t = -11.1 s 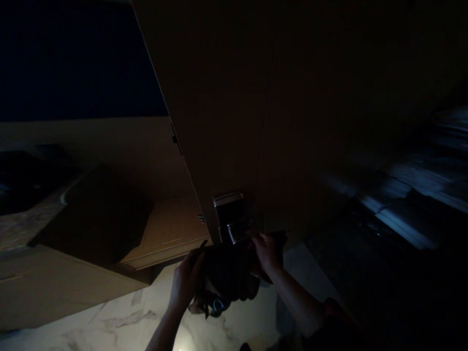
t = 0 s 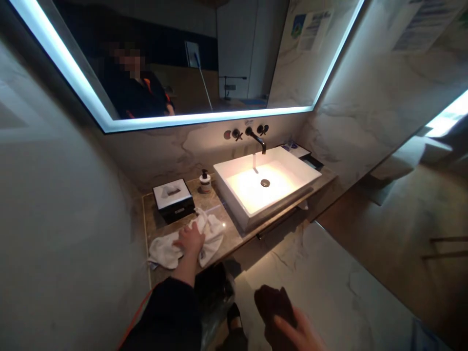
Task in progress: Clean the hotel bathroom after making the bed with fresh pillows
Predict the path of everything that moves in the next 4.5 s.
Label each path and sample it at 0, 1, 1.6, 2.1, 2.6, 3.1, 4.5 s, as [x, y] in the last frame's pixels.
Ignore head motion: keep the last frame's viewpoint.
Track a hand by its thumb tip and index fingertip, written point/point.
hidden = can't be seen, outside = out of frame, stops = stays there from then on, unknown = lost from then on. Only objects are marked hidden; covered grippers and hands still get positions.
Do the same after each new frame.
dark red cleaning cloth: [275, 310] [216, 208] [198, 191] [226, 229] [233, 233] [223, 223] [223, 223]
white towel: [186, 242] [170, 259] stops
white soap dispenser with black pump: [205, 181] [204, 177] [200, 220] [191, 247] [210, 186] stops
left hand: [202, 232]/[194, 223] [209, 184]/[197, 180] [207, 221]/[193, 226] [200, 243]/[187, 247] [216, 189]/[208, 184] [164, 191]/[163, 188] [177, 195]/[170, 200]
right hand: [275, 320]/[267, 310] [215, 209]/[209, 209] [194, 184]/[186, 184] [222, 230]/[216, 230] [229, 221]/[226, 221] [190, 185]/[180, 183] [170, 194]/[169, 196]

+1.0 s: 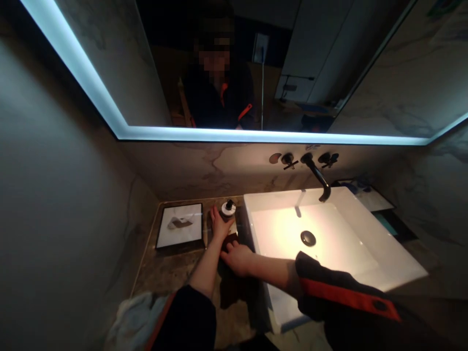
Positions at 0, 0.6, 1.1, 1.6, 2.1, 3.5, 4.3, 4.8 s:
dark red cleaning cloth: [231, 255] [218, 215] [236, 291] [243, 333] [234, 287] stops
white soap dispenser with black pump: [228, 211] [199, 304] outside [232, 226] [234, 220] stops
left hand: [233, 220]/[220, 207] [209, 306]/[189, 299] outside [239, 234]/[231, 222] [170, 229]/[173, 218] [186, 234]/[178, 234] [175, 224]/[171, 222] [176, 226]/[172, 233]
right hand: [229, 268]/[222, 259] [216, 211]/[206, 206] [229, 309]/[222, 297] [242, 338]/[236, 329] [204, 231]/[193, 222] [180, 227]/[179, 227] [177, 229]/[181, 225] [182, 227]/[185, 223]

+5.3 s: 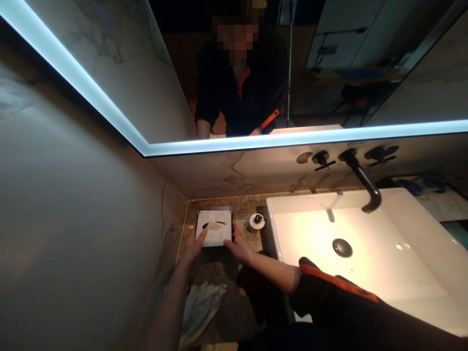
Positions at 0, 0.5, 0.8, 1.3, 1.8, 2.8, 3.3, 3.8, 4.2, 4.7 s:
dark red cleaning cloth: [254, 287] [254, 287] [257, 285] outside [448, 333] [444, 222] [461, 245] [461, 245] [461, 245] hidden
white soap dispenser with black pump: [257, 222] [253, 220] [250, 215] [250, 209] stops
black amenity box with drawer: [442, 203] [442, 203] [442, 203] [442, 203] [442, 203] [442, 203] [443, 198] [461, 214] stops
clear bluish drinking glass: hidden hidden hidden [414, 179] [414, 179] [414, 179] [414, 179] [423, 190] [420, 240] [353, 283]
clear bluish drinking glass: hidden hidden hidden [437, 175] [437, 175] [437, 175] [437, 175] [450, 189] [420, 212] [395, 255]
left hand: [204, 231]/[201, 225] [218, 270]/[211, 263] [273, 310]/[271, 282] outside/[322, 341] [460, 350]/[460, 322] outside [440, 209]/[422, 201] outside/[445, 182] outside/[450, 230] [422, 299]/[358, 272]
right hand: [224, 243]/[228, 224] [256, 218]/[254, 217] [262, 218]/[254, 208] outside outside/[467, 329] [444, 228]/[424, 213] outside outside outside [463, 256]/[442, 252]

